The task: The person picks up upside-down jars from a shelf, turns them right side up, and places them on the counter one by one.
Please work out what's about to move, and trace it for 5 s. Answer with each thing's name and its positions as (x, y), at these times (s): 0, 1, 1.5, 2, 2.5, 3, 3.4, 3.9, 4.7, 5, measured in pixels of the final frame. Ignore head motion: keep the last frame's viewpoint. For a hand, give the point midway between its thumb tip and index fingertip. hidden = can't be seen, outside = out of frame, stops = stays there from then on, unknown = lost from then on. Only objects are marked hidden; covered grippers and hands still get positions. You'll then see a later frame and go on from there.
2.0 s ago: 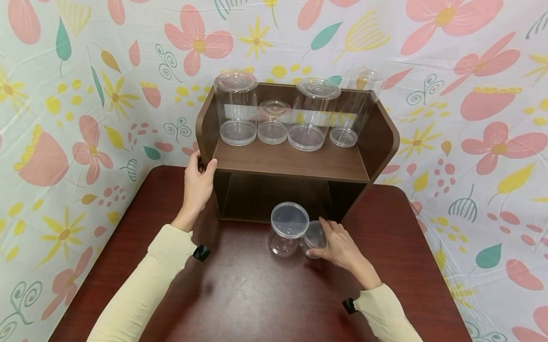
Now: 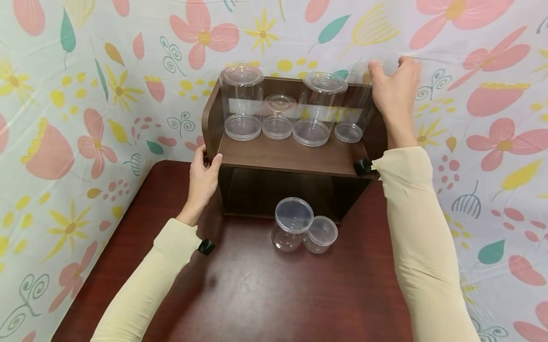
tall narrow clear plastic jar: (359, 104) (360, 102) (361, 102) (375, 98) (387, 103) (395, 124) (398, 144) (392, 166) (359, 179) (348, 184)
left hand: (226, 150) (226, 150) (226, 150) (226, 150) (225, 150) (225, 150) (225, 150) (225, 150) (225, 151) (218, 158)
right hand: (396, 59) (385, 62) (386, 64) (397, 59) (419, 65) (447, 88) (458, 112) (458, 138) (418, 159) (404, 163)

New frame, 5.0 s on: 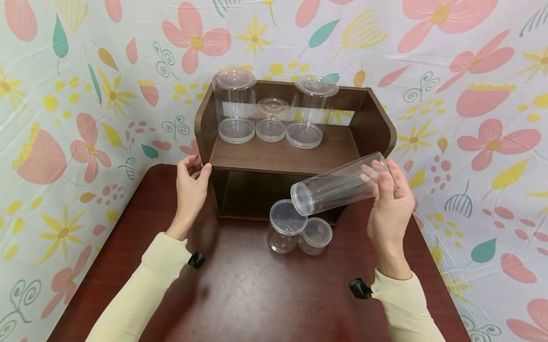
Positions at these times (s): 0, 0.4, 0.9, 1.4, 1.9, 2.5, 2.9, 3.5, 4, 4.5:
tall narrow clear plastic jar: (339, 184) (328, 189) (310, 195) (298, 198) (284, 201) (280, 202) (275, 199) (255, 190) (240, 185) (232, 187)
left hand: (212, 160) (217, 177) (241, 191) (258, 205) (265, 213) (266, 214) (260, 210) (234, 197) (215, 186) (207, 183)
right hand: (393, 164) (378, 169) (358, 174) (345, 178) (332, 181) (327, 184) (333, 181) (389, 171) (381, 164) (375, 167)

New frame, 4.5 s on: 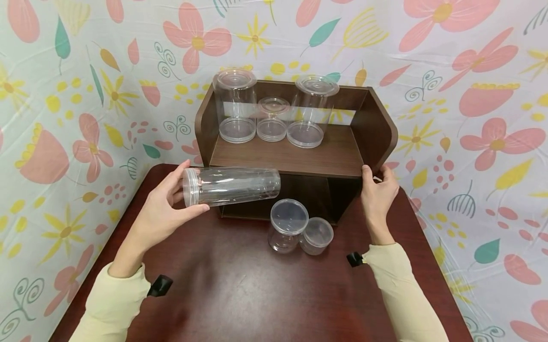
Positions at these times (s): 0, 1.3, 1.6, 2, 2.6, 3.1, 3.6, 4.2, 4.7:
tall narrow clear plastic jar: (232, 186) (232, 207) (237, 212) (242, 217) (251, 220) (254, 221) stops
left hand: (207, 182) (225, 199) (234, 202) (246, 207) (259, 209) (265, 209) (270, 208) (272, 212) (272, 203)

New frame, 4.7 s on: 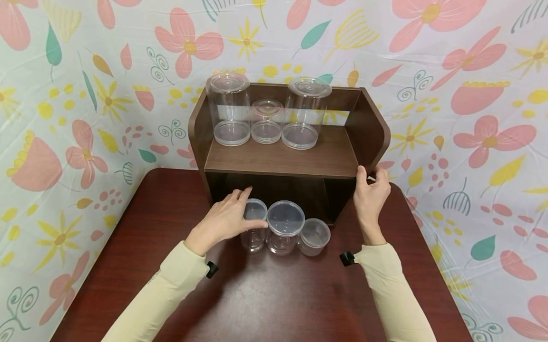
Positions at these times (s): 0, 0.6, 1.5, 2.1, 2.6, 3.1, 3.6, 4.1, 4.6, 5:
large wide clear plastic jar: (230, 109) (230, 109) (230, 109) (231, 108) (231, 108) (232, 108) (230, 110) (231, 115) (235, 130) (240, 145)
left hand: (268, 205) (240, 140) (230, 70) (235, 72) (239, 76) (241, 80) (235, 76) (229, 84) (219, 99) (219, 118)

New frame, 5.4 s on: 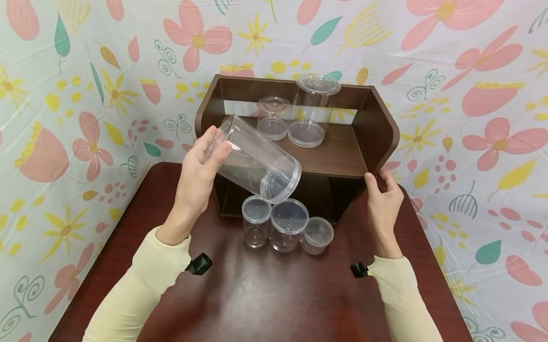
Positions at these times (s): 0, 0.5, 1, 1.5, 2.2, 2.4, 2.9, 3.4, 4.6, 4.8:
large wide clear plastic jar: (255, 161) (265, 177) (277, 190) (286, 197) (295, 202) (297, 203) (305, 202) (330, 198) (374, 198) (380, 200)
left hand: (230, 136) (239, 156) (254, 168) (264, 176) (271, 183) (273, 184) (271, 187) (250, 179) (217, 154) (218, 152)
right hand: (378, 171) (378, 186) (347, 205) (326, 215) (320, 217) (321, 217) (333, 212) (362, 203) (412, 196) (415, 195)

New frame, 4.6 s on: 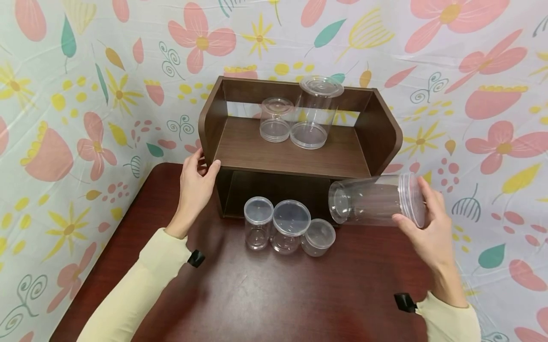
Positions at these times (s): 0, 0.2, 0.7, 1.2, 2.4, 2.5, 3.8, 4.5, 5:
large wide clear plastic jar: (377, 200) (382, 202) (387, 207) (382, 212) (357, 231) stops
right hand: (415, 198) (418, 197) (415, 200) (405, 207) (373, 224) (372, 225) (369, 226) (390, 192) (398, 152)

